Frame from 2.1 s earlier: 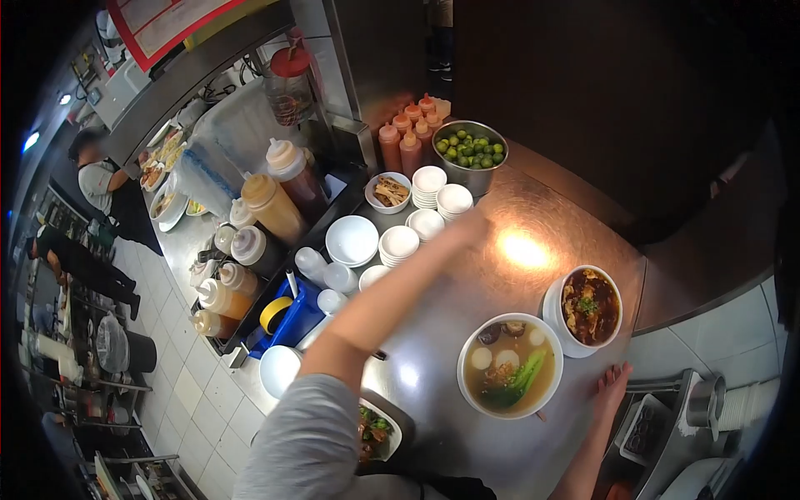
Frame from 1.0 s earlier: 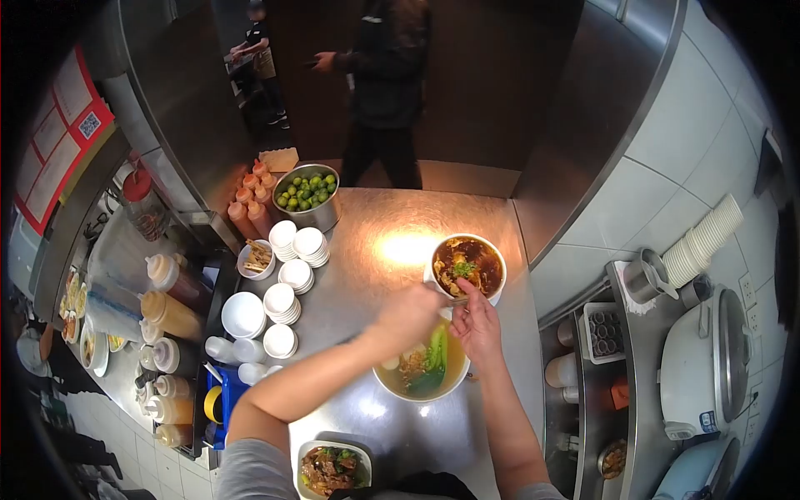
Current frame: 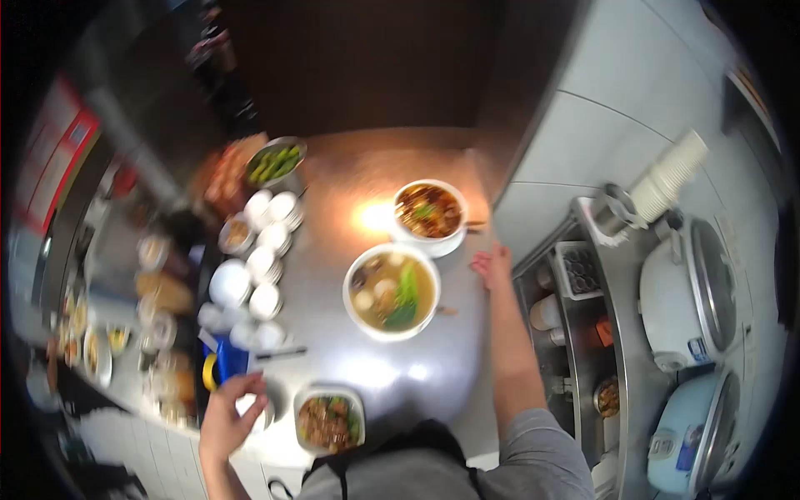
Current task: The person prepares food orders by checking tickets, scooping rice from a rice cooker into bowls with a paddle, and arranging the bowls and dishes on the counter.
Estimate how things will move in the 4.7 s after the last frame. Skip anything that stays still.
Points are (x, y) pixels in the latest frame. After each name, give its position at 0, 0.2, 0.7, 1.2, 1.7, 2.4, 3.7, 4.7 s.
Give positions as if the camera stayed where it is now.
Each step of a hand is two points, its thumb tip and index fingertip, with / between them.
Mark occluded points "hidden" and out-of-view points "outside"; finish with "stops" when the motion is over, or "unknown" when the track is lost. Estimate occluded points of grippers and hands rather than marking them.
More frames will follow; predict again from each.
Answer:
white rice bowl: hidden hidden hidden hidden hidden (413, 449) (454, 444) (526, 385)
white rice bowl: (255, 411) (255, 411) (255, 411) (258, 416) (339, 485) (475, 400) (478, 347) (478, 347)
translucent white rice paddle: hidden hidden hidden hidden (618, 209) (618, 209) (618, 209) (678, 236)
left hand: (265, 401)/(259, 378) (225, 430)/(215, 404) (234, 446)/(234, 431) (222, 422)/(246, 418) (301, 466)/(348, 466) (378, 439)/(411, 429) (424, 455)/(440, 424) (521, 355)/(537, 343)
right hand: (496, 241)/(491, 247) (510, 276)/(499, 283) (349, 438)/(357, 430) (275, 418)/(272, 394) outside (472, 428)/(473, 419) (566, 312)/(559, 292) (709, 231)/(711, 225)

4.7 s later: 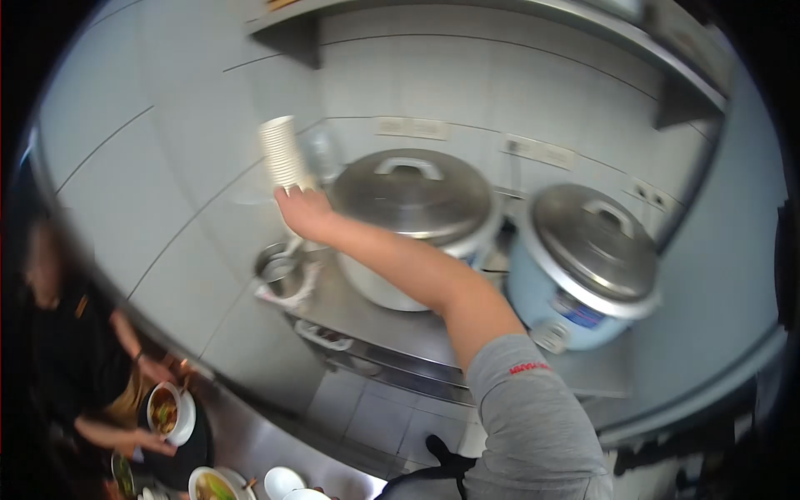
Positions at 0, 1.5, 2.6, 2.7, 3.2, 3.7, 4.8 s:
white rice bowl: (306, 495) (335, 366) (536, 253) (550, 243) (585, 230) (581, 218) (580, 221)
translucent white rice paddle: (289, 251) (413, 127) (596, 256) (597, 267) (603, 278) (600, 194) (598, 248)
steel lid of the blue rice cooker: (594, 240) (416, 172) (438, 168) stops
left hand: (265, 490)/(285, 462) (305, 370)/(315, 356) (506, 233)/(535, 225) (521, 218)/(546, 218) (575, 199)/(584, 214) (566, 199)/(579, 206) (567, 196)/(578, 210)
right hand: (296, 210)/(295, 200) (420, 140)/(420, 137) (615, 250)/(611, 243) (619, 261)/(614, 254) (623, 272)/(621, 277) (620, 209)/(617, 207) (615, 243)/(615, 249)

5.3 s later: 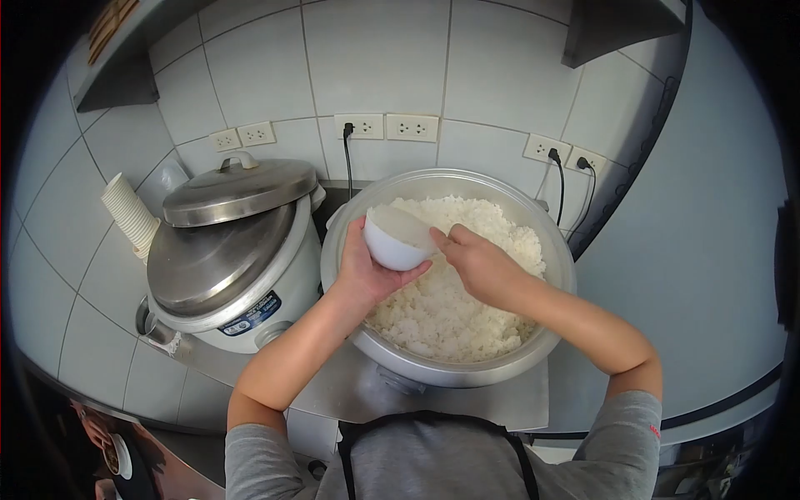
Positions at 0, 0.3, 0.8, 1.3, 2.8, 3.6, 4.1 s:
white rice bowl: (399, 239) (359, 233) (372, 244) (392, 239) (348, 198) (181, 441) outside
translucent white rice paddle: (411, 229) (423, 249) (445, 331) (411, 206) (356, 182) (218, 224) (139, 356)
left hand: (367, 216)/(401, 214) (327, 215)/(366, 210) (333, 220)/(378, 219) (360, 216)/(394, 216) (294, 200)/(333, 172) (162, 469)/(158, 417) outside
right hand: (460, 254)/(435, 233) (457, 244)/(447, 241) (472, 326)/(483, 328) (469, 225)/(450, 205) (412, 237)/(397, 195) (278, 253)/(267, 221) (166, 381)/(164, 347)

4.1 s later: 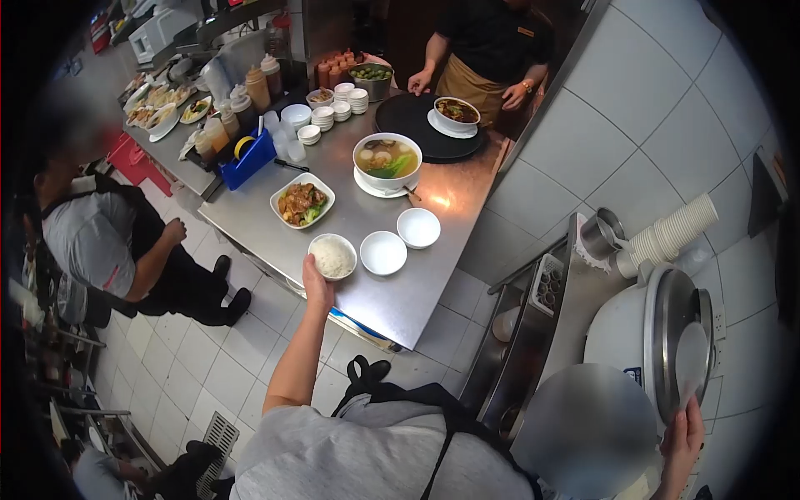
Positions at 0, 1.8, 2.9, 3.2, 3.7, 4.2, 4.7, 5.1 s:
white rice bowl: (382, 252) (573, 410) outside outside outside outside outside outside
translucent white rice paddle: (691, 364) outside outside outside outside outside outside outside
left hand: (311, 255)/(324, 246) (588, 379)/(607, 398) outside (667, 491)/outside (681, 490)/outside (681, 494)/outside (672, 492)/outside (682, 486)/outside
right hand: (683, 409)/(687, 390) outside outside outside outside outside outside outside

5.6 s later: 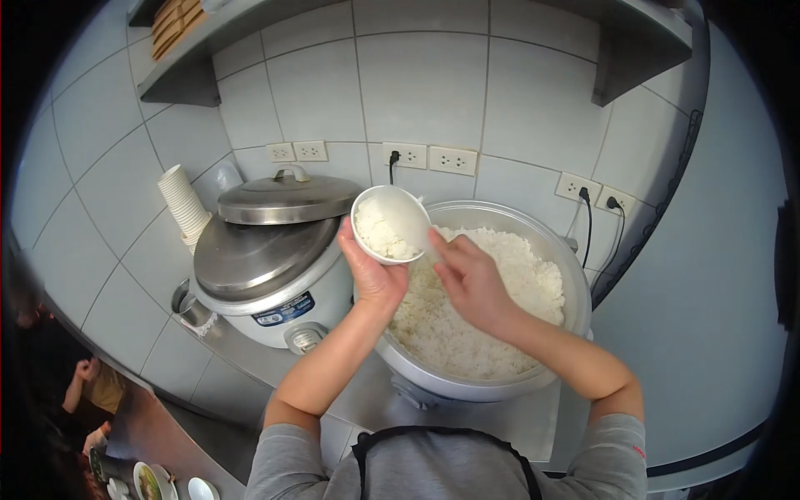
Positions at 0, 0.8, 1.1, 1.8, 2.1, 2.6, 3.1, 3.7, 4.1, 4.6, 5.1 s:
white rice bowl: (390, 225) (207, 431) outside outside stops
white rice bowl: (202, 490) (202, 490) (202, 490) (209, 493) (194, 482) (245, 419) (360, 322) (415, 286) (436, 276) (439, 273) (420, 279)
translucent white rice paddle: (410, 221) (200, 390) (161, 479) (190, 473) (169, 457) (375, 219) (431, 315) (474, 324) (469, 242) (495, 348) (489, 315)
left hand: (338, 222)/(373, 200) (171, 460)/(178, 420) outside/(172, 499) outside outside/(188, 494) (210, 417)/(236, 394) (303, 302)/(355, 285) (392, 249)/(427, 263) (410, 257)/(442, 257) (407, 251)/(443, 251) (390, 244)/(427, 257)
right hand: (442, 268)/(432, 233) (239, 413)/(231, 403) (186, 486)/(168, 475) (205, 485)/(206, 479) (190, 471)/(191, 468) (397, 231)/(392, 229) (445, 310)/(440, 308) (504, 322)/(513, 330) (515, 268)/(505, 259) (525, 344)/(525, 344) (516, 305)/(519, 311)

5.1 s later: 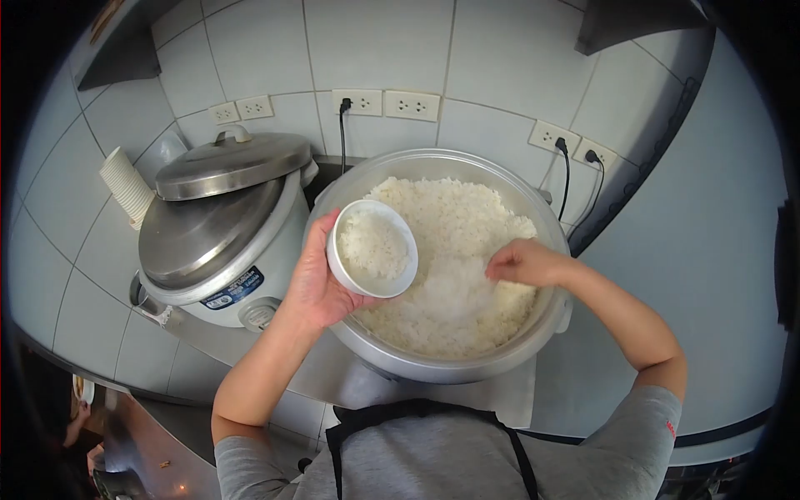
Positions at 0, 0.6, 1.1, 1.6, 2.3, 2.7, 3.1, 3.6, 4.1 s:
white rice bowl: (372, 249) (382, 226) (367, 210) (349, 214) (372, 256) (353, 251) (260, 299) (147, 427) (174, 488)
translucent white rice paddle: (459, 281) (394, 217) (392, 195) (424, 157) (450, 302) (364, 251) (266, 257) (107, 432) (103, 444)
left hand: (333, 209)/(381, 219) (345, 202)/(386, 196) (323, 182)/(374, 181) (302, 203)/(352, 183) (327, 226)/(382, 222) (312, 233)/(359, 222) (195, 300)/(240, 273) (117, 449)/(120, 421) outside/(162, 491)
right hand: (489, 271)/(493, 276) (454, 242)/(429, 212) (449, 228)/(428, 199) (462, 213)/(445, 201) (480, 297)/(490, 304) (439, 270)/(414, 246) (335, 289)/(299, 269) (123, 440)/(113, 435) (105, 444)/(106, 441)

